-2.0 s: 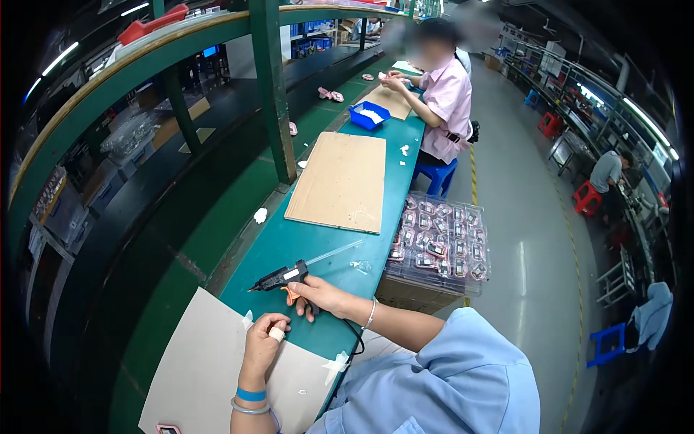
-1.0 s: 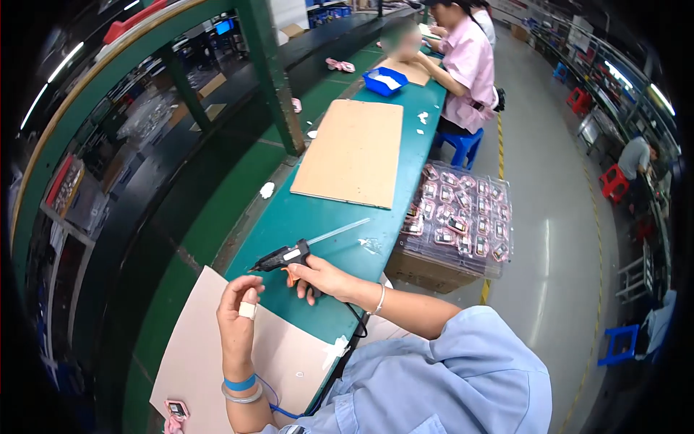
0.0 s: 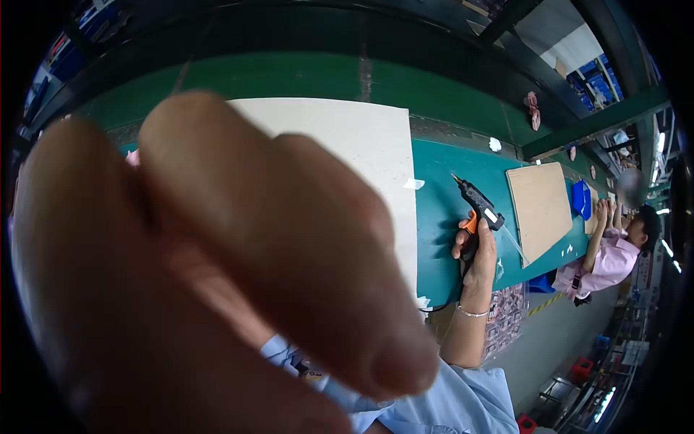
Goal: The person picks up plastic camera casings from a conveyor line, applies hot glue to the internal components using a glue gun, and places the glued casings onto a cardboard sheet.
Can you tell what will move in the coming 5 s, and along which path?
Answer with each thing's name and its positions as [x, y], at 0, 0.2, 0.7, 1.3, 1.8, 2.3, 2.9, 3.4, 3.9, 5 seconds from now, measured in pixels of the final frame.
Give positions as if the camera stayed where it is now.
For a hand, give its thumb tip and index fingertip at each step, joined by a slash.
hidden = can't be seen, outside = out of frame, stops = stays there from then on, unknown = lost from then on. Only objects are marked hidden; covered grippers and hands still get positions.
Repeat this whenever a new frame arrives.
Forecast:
black hot glue gun: [478, 204] [480, 204] [481, 204] [481, 205] [480, 205] [482, 206] [487, 209] hidden hidden [498, 224]
pink camera casing: [532, 110] [532, 110] [532, 110] [532, 110] [532, 110] [532, 110] [532, 110] [532, 110] [532, 110] [437, 72]
left hand: [500, 376]/[534, 358] [567, 360]/[590, 340] [578, 413]/[618, 388] unknown

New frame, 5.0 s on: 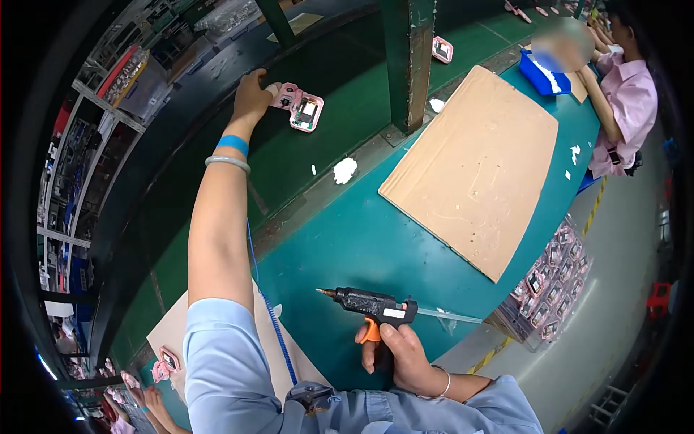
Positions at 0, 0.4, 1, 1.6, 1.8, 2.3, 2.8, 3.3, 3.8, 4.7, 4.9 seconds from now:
black hot glue gun: [371, 306] [373, 304] [370, 310] [363, 320] [349, 324] [239, 352] [235, 354] [236, 353] [239, 351] [241, 355] [242, 359]
pink camera casing: [296, 106] [292, 114] [242, 192] [238, 333] [237, 356] [223, 353] [225, 365] [227, 366] [231, 364] stops
left hand: [270, 83]/[266, 76] [284, 97]/[285, 93] [216, 175]/[223, 159] [211, 315]/[211, 302] [207, 339]/[205, 327] [194, 362]/[201, 338] [188, 372]/[203, 342] [188, 373]/[205, 343] [198, 366]/[204, 344] stops
right hand: [384, 326]/[359, 337] [385, 323]/[359, 335] [385, 327]/[358, 340] [378, 338]/[356, 336] [364, 339]/[345, 338] [253, 369]/[253, 359] [245, 372]/[251, 362] [245, 370]/[253, 362] [248, 368]/[260, 366] [252, 374]/[257, 363] [253, 377]/[257, 364]

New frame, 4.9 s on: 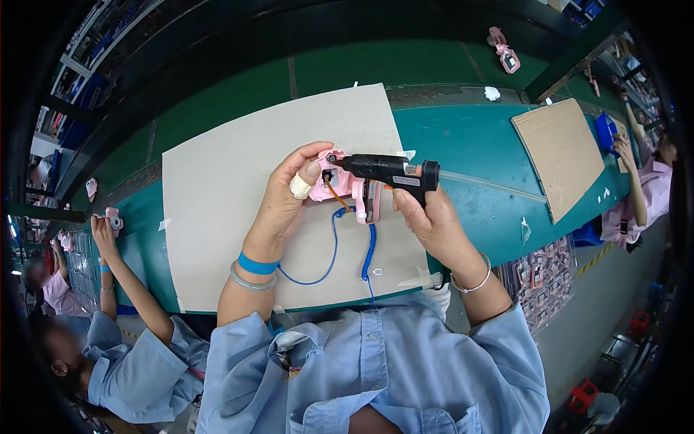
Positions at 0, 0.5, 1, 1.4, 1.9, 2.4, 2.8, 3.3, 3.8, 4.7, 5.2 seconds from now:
black hot glue gun: [388, 171] [390, 178] [444, 162] [494, 167] [527, 176] [523, 178] [524, 176] [530, 177] [530, 180] [428, 168] [412, 172]
pink camera casing: [345, 188] [342, 192] [198, 203] [161, 209] [167, 205] [167, 205] hidden hidden hidden hidden hidden
pink camera casing: [503, 51] [503, 51] [503, 51] [503, 51] [503, 51] [461, 49] [444, 45] [456, 56] [364, 153] [364, 172] [363, 179]
left hand: [321, 163]/[330, 146] [315, 169]/[326, 152] [165, 196]/[175, 182] [140, 196]/[143, 185] [436, 13]/[435, 14] [462, 26]/[450, 14] [442, 26]/[440, 26] [431, 32]/[437, 31] [342, 140]/[345, 130] [352, 175]/[354, 150] [352, 182]/[353, 151]
right hand: [396, 196]/[398, 187] [405, 199]/[401, 201] [459, 179]/[435, 191] [506, 184]/[484, 193] [533, 193]/[514, 197] [532, 192]/[515, 192] [531, 192]/[510, 199] [532, 191]/[514, 195] [529, 195]/[511, 197] [445, 186]/[425, 185] [424, 192]/[412, 194]

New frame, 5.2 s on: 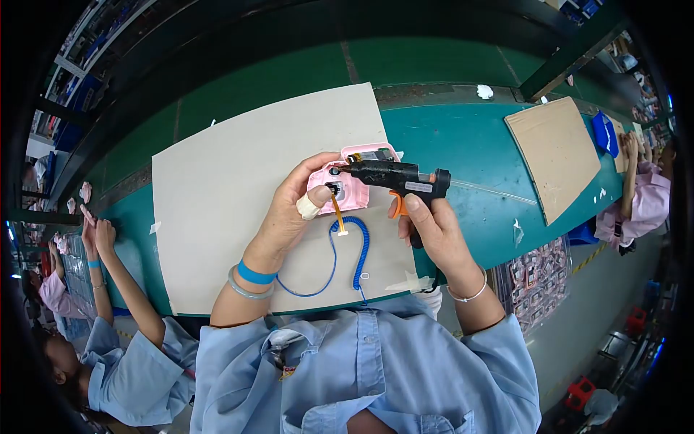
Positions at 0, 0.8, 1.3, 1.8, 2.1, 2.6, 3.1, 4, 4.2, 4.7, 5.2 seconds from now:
black hot glue gun: [397, 177] [397, 179] [397, 180] [397, 181] [398, 184] [397, 189] [395, 189] [441, 178] [466, 177] [485, 176] [486, 173]
pink camera casing: [347, 183] [348, 182] [350, 183] [351, 182] [351, 182] [351, 180] [350, 177] [151, 196] [153, 191] stops
right hand: [409, 198]/[398, 199] [405, 203]/[401, 210] [406, 202]/[403, 207] [405, 204]/[404, 202] [407, 207]/[405, 203] [408, 210]/[408, 218] [411, 208]/[407, 212] [453, 194]/[438, 208] [480, 192]/[462, 206] [498, 191]/[479, 190] [497, 190]/[479, 185]

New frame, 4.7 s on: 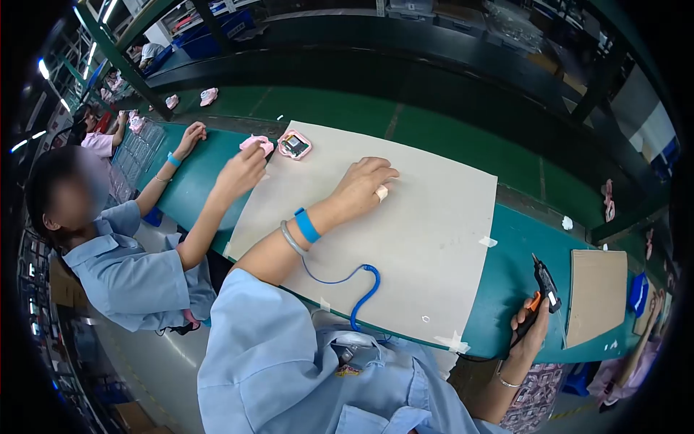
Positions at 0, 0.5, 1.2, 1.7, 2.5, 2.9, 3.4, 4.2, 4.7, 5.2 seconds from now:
black hot glue gun: [545, 285] [546, 284] [552, 288] [562, 297] [567, 305] [521, 254] [501, 225] [507, 237] [512, 237] [542, 254]
small white piece: hidden hidden hidden [455, 154] [530, 288] hidden hidden [600, 334] [605, 332] [614, 337]
left hand: [381, 179]/[390, 169] [270, 112]/[270, 112] [313, 116]/[320, 114] [437, 146]/[445, 142] [525, 283]/[529, 280] [503, 308]/[512, 289] [494, 282]/[496, 264] [496, 285]/[499, 270] [497, 292]/[505, 275] [514, 310]/[521, 295]
right hand: [550, 300]/[537, 294] [548, 299]/[537, 291] [552, 301]/[533, 304] [556, 310]/[539, 309] [563, 317]/[553, 305] [516, 281]/[517, 268] [527, 284]/[530, 286] [593, 332]/[591, 334] [599, 336]/[600, 336] [530, 301]/[529, 281]

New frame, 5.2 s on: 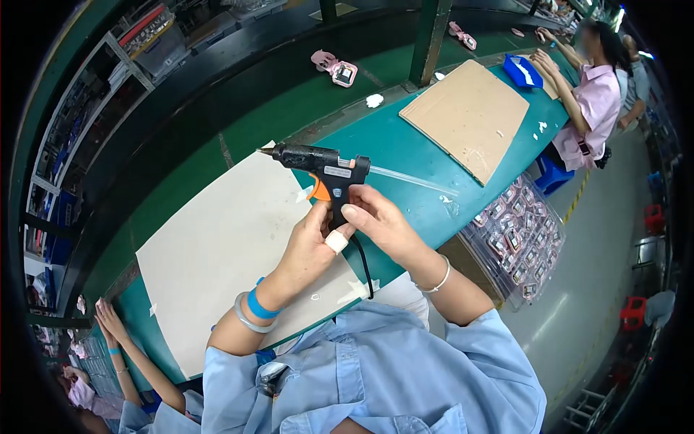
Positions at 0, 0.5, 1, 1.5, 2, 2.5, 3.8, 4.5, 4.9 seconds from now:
black hot glue gun: [321, 165] [275, 181] [275, 184] [277, 184] [280, 187] [317, 177] [376, 131] [385, 134] [387, 134]
pink camera casing: [334, 67] [334, 67] [334, 67] [334, 67] [334, 67] [334, 67] [274, 114] [259, 114] [276, 187]
left hand: [350, 229]/[346, 210] [313, 220]/[310, 205] [312, 225]/[309, 217] [311, 227]/[308, 222] [308, 232]/[307, 221] [342, 234]/[338, 216] [268, 91]/[270, 92] [244, 97]/[249, 96] [259, 163]/[264, 159]
right hand: [350, 211]/[340, 194] [507, 135]/[509, 135] [504, 123]/[505, 126] unknown

